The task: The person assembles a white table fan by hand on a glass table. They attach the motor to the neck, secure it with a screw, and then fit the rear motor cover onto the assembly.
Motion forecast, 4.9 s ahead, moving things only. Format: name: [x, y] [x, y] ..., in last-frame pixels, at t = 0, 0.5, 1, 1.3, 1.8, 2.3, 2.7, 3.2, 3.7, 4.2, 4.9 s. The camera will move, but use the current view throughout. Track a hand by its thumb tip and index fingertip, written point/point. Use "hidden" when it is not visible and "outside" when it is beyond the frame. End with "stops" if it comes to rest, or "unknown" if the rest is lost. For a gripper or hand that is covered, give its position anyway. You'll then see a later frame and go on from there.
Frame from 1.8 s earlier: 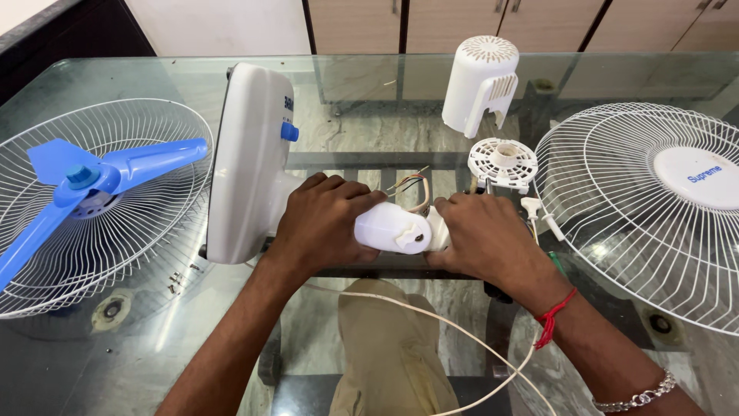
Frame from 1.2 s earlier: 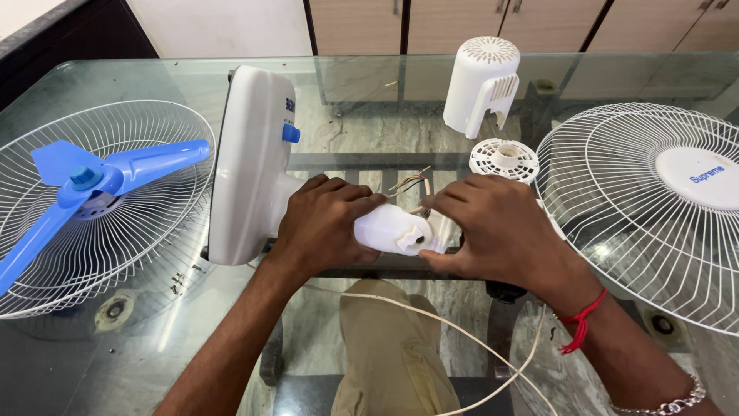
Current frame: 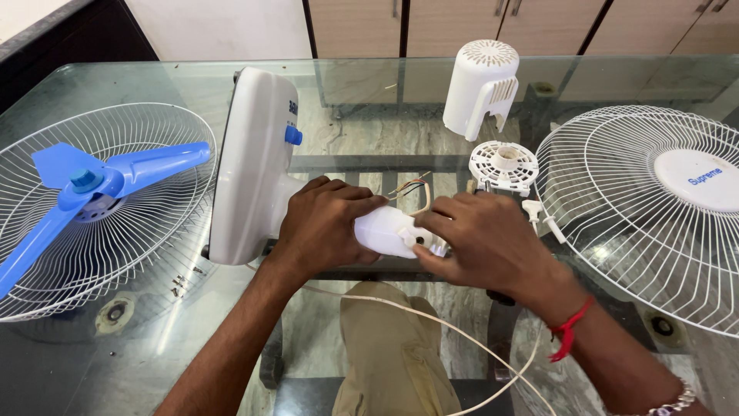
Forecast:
right hand: [417, 248]/[422, 226] [421, 257]/[400, 228] [408, 258]/[416, 226] [449, 186]/[452, 168] [420, 257]/[410, 230] [410, 253]/[427, 231] [410, 255]/[429, 227] [406, 249]/[436, 240] [398, 245]/[428, 248] [399, 247]/[431, 246] [402, 241]/[426, 251]

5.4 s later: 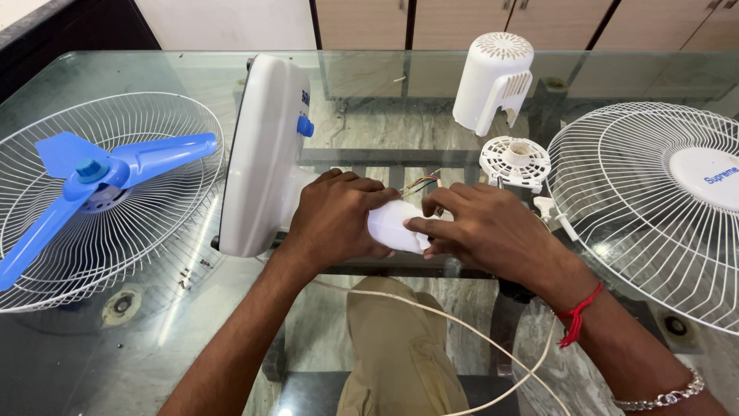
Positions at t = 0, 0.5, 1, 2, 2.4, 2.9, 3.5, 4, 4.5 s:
white fan base with neck: [286, 184] [286, 185] [286, 185] [284, 183] [287, 182] [284, 131] [312, 194] [288, 157] [273, 155]
left hand: [383, 255]/[394, 198] [381, 254]/[393, 200] [380, 252]/[393, 201] [380, 255]/[391, 194] [375, 243]/[388, 188] [363, 247]/[366, 163] [312, 177]/[293, 114] [365, 238]/[356, 172] [361, 252]/[352, 191]
right hand: [430, 252]/[408, 223] [424, 252]/[413, 227] [420, 257]/[418, 221] [495, 192]/[516, 195] [494, 201]/[512, 197] [487, 203]/[510, 195] [479, 205]/[510, 201] [481, 207]/[513, 246] [469, 225]/[496, 240]

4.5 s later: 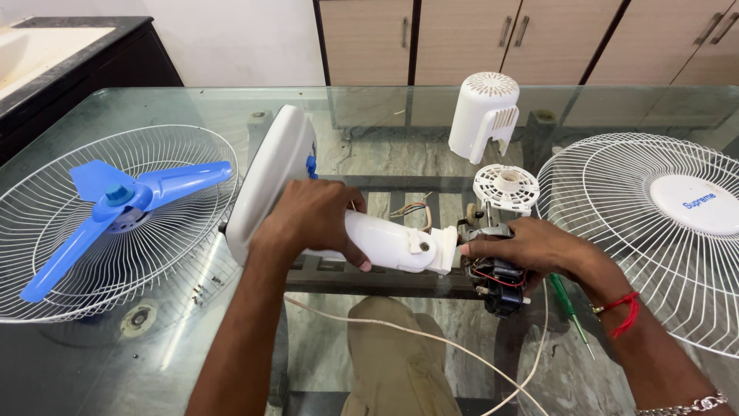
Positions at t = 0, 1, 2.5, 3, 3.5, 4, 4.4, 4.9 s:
white fan base with neck: [281, 183] [274, 189] [322, 233] [382, 263] [379, 256] [376, 250] stops
metal fan motor with wires: [498, 265] [495, 243] [507, 2] [383, 45] [374, 53] [370, 36] [379, 13] [379, 13]
left hand: [361, 273]/[353, 215] [360, 267]/[348, 226] [444, 211]/[396, 180] [437, 214]/[390, 172] [432, 202]/[407, 168] [413, 186]/[398, 162] [363, 194]/[344, 147] [334, 130]/[316, 137]
right hand: [463, 247]/[491, 263] [477, 243]/[508, 228] [484, 69]/outside [379, 106]/outside [374, 115]/[343, 11] [386, 92]/outside [399, 121]/outside [489, 95]/[483, 112]

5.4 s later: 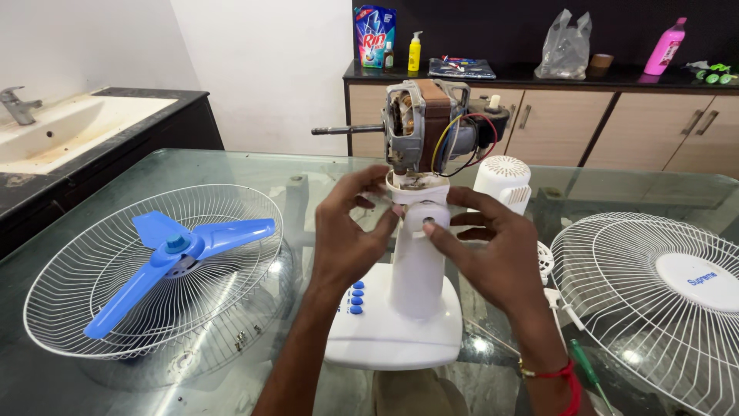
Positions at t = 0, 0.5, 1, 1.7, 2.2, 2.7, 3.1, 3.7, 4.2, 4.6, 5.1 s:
left hand: [396, 209]/[384, 167] [415, 214]/[385, 164] [422, 213]/[389, 163] [422, 214]/[388, 163] [422, 215]/[388, 163] [396, 204]/[370, 157] [371, 248]/[364, 239] [509, 299]/[522, 233] [477, 222]/[506, 224] [493, 249]/[497, 242] [436, 273]/[419, 262]
right hand: [431, 229]/[453, 195] [484, 182]/[481, 156] [516, 138]/[468, 139] [507, 164]/[508, 146] [492, 165]/[531, 132] [545, 183]/[538, 185] [510, 208]/[509, 208] [554, 187]/[493, 217] [514, 265]/[515, 209] [501, 255]/[489, 228] [549, 238]/[561, 230]

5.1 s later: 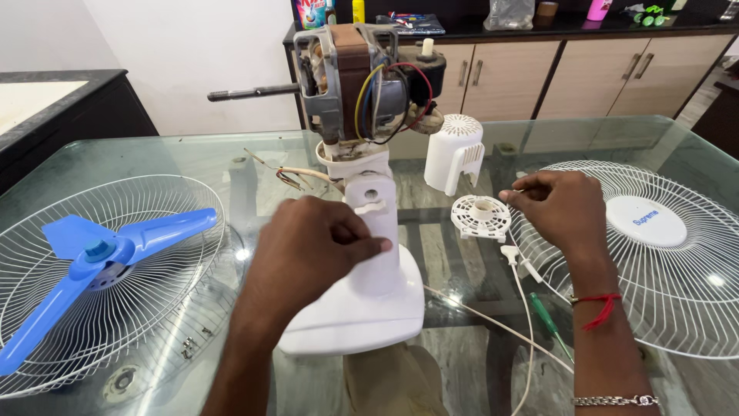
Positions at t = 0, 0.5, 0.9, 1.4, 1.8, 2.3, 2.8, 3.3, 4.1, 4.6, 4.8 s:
white fan base with neck: [367, 281] [363, 276] [358, 276] [358, 276] [355, 278] [356, 285] [358, 283] [354, 280] [363, 284] [364, 291] [369, 296]
white rear motor cover: [454, 153] [454, 153] [454, 153] [455, 149] [465, 121] [511, 92] [545, 90] [563, 66] [563, 62] [547, 58] [540, 59]
left hand: [384, 250]/[366, 240] [366, 226]/[336, 201] [365, 231]/[337, 203] [368, 230]/[340, 200] [365, 231]/[337, 203] [365, 231]/[337, 200] [365, 230]/[336, 200] [364, 213]/[333, 188] [377, 227]/[366, 208] [383, 234]/[373, 213] [390, 239]/[378, 216]
right hand: [504, 197]/[516, 187] [465, 156]/[502, 110] [454, 165]/[493, 124] [456, 161]/[481, 149] [473, 133]/[505, 131] [533, 119]/[558, 106] [587, 117]/[578, 106] [581, 122]/[574, 93] [581, 127]/[583, 81] [563, 124]/[558, 83] [559, 126]/[553, 80]

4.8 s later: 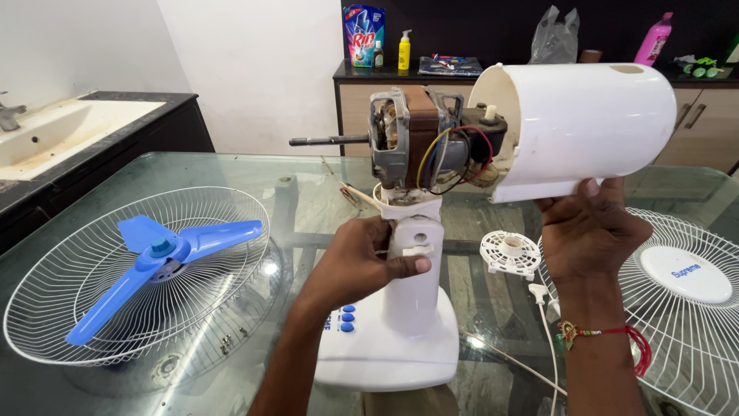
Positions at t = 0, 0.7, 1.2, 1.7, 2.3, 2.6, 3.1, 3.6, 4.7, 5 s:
metal fan motor with wires: [423, 138] [423, 138] [415, 139] [410, 140] [392, 139] [387, 139] hidden hidden hidden hidden
white rear motor cover: [575, 129] [559, 128] [534, 132] [521, 129] [494, 134] [480, 138] [447, 139] [439, 138] [433, 140] [445, 143]
left hand: [427, 267]/[416, 245] [364, 186]/[334, 152] [398, 205]/[369, 147] [399, 208]/[370, 149] [400, 210]/[372, 149] [401, 211]/[375, 151] [400, 209]/[372, 157] [374, 194]/[368, 182] [364, 204]/[351, 194] [371, 208]/[351, 171]
right hand: [592, 180]/[588, 138] [563, 196]/[566, 146] [539, 191]/[572, 136] [528, 186]/[567, 132] [499, 196]/[547, 134] [481, 197]/[519, 143] [455, 203]/[494, 145] [453, 209]/[492, 148] [449, 212]/[491, 139] [469, 208]/[524, 131]

